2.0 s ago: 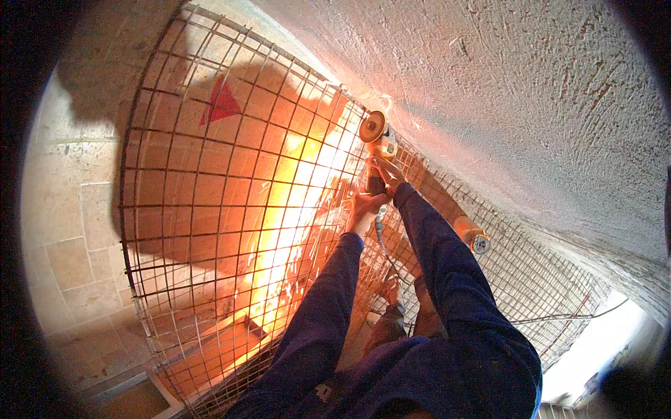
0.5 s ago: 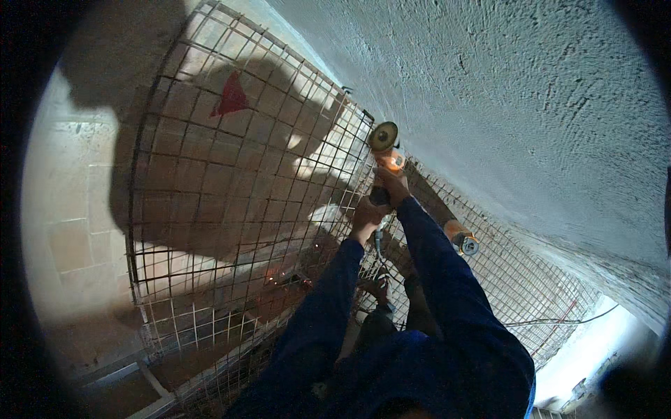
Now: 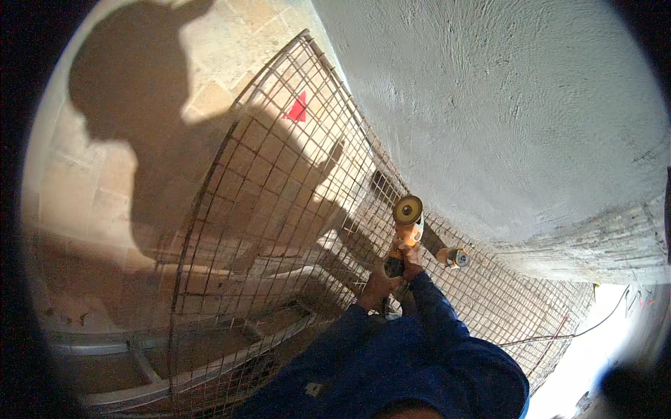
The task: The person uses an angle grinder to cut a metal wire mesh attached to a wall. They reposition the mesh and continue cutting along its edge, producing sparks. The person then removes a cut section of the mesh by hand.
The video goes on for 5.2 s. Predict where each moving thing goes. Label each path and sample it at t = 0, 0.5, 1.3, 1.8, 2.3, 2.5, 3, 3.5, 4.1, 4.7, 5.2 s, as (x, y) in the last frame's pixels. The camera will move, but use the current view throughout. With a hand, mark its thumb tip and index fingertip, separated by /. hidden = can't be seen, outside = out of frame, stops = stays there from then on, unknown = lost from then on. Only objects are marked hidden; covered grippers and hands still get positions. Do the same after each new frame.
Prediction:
orange angle grinder: (406, 235) (422, 244) (421, 210) (429, 208) (430, 208) (430, 210) (427, 215) (445, 223) (445, 217) (435, 228) (421, 249)
left hand: (402, 278)/(390, 272) (366, 301)/(357, 291) (437, 258)/(425, 251) (234, 283)/(223, 291) (246, 281)/(225, 287) (259, 284)/(234, 293) (401, 302)/(387, 296) (397, 350)/(401, 355) (415, 357)/(416, 359) (416, 382)/(417, 380) (383, 373)/(394, 368)
right hand: (397, 245)/(397, 241) (416, 249)/(414, 245) (420, 218)/(419, 220) (427, 215)/(428, 219) (427, 216)/(430, 221) (430, 215)/(428, 220) (427, 221)/(426, 226) (442, 226)/(442, 231) (445, 224)/(443, 227) (437, 233)/(435, 238) (417, 260)/(416, 258)

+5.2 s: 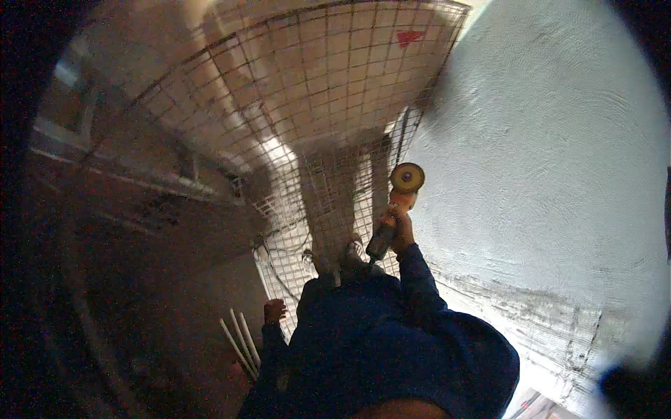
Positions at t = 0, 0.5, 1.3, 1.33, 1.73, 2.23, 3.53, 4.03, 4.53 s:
orange angle grinder: (398, 204) (398, 215) (424, 210) (423, 211) (422, 211) (420, 206) (436, 148) (436, 144) (435, 142)
left hand: (271, 294)/(283, 297) (295, 249)/(293, 243) (416, 257)/(402, 246) (415, 257)/(403, 246) (416, 253)/(408, 247) (413, 244)/(409, 228) (443, 179)/(441, 166) stops
right hand: (390, 209)/(388, 209) (392, 217)/(391, 215) (421, 212)/(416, 214) (420, 213)/(415, 215) (418, 213)/(415, 215) (413, 206)/(413, 206) (425, 152)/(434, 146) stops

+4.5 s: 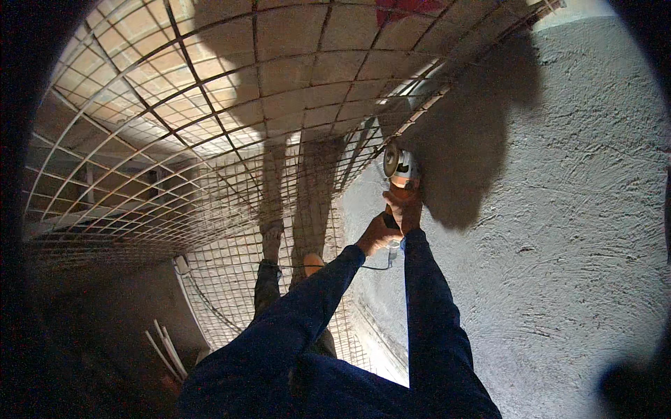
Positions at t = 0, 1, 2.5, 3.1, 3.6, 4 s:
orange angle grinder: (402, 183) (401, 181) (402, 183) (411, 174) stops
left hand: (401, 236)/(404, 218) (403, 231)/(402, 217) (402, 237)/(399, 224) (408, 227)/(405, 209) (412, 226)/(406, 210) (413, 227)/(409, 210)
right hand: (382, 194)/(398, 181) (381, 192)/(390, 186) (383, 196)/(396, 182) (390, 184)/(404, 175) stops

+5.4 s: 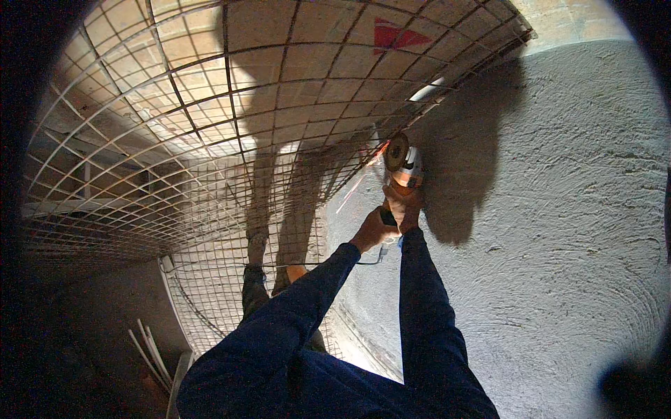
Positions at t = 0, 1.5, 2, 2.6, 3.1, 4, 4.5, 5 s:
orange angle grinder: (403, 181) (402, 181) (411, 176) (414, 172) (413, 175) (415, 178) (424, 166) (426, 164)
left hand: (399, 232)/(393, 216) (399, 235)/(392, 221) (402, 229)/(398, 209) (404, 225)/(401, 206) (409, 227)/(406, 209) (409, 234)/(401, 216) (413, 224)/(406, 204) (415, 218)/(413, 202)
right hand: (387, 190)/(392, 179) (385, 190)/(395, 181) (393, 181)/(402, 179) (391, 179)/(402, 173) (395, 184)/(397, 186) (402, 186)/(401, 178) (405, 172)/(414, 166) (404, 169)/(412, 163)

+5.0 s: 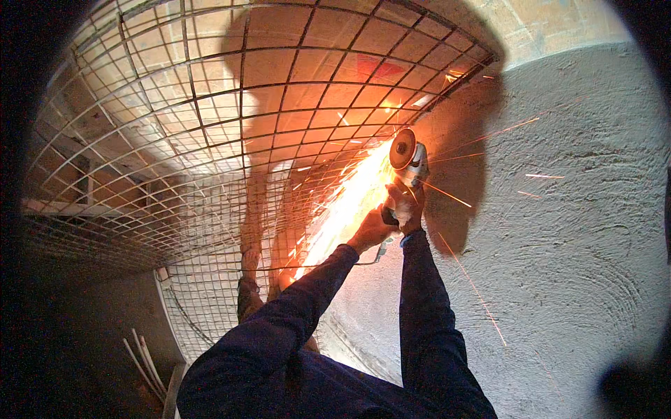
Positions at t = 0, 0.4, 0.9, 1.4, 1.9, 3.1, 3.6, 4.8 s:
orange angle grinder: (407, 179) (406, 181) (405, 180) (403, 183) (418, 171) (420, 167) (412, 169) (431, 157)
left hand: (398, 229)/(396, 215) (400, 231)/(397, 217) (403, 233)/(399, 217) (398, 236)/(391, 220) (410, 228)/(401, 208) (407, 221)/(402, 206) (407, 226)/(399, 209) (425, 211)/(420, 194)
right hand: (386, 184)/(394, 179) (387, 185)/(393, 187) (388, 190)/(394, 183) (383, 192)/(387, 189) (399, 175)/(420, 167) (399, 176)/(404, 176) (398, 182)/(402, 172) (414, 161)/(417, 161)

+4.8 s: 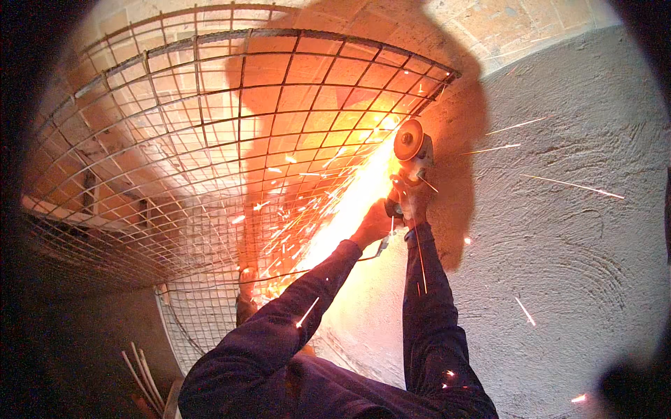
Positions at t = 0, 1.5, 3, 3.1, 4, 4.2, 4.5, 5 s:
orange angle grinder: (410, 171) (423, 163) (408, 212) (386, 240) (299, 288) (285, 292) (283, 283) (290, 274)
left hand: (407, 221)/(402, 205) (409, 216)/(402, 199) (395, 261)/(381, 240) (373, 289)/(359, 267) (271, 332)/(262, 301) (258, 333)/(253, 303) (252, 323)/(249, 293) (261, 320)/(257, 294)
right hand: (394, 176)/(397, 176) (403, 166)/(409, 161) (390, 215)/(400, 209) (371, 245)/(378, 239) (279, 295)/(290, 294) (263, 295)/(274, 297) (260, 288)/(277, 286) (269, 277)/(282, 275)

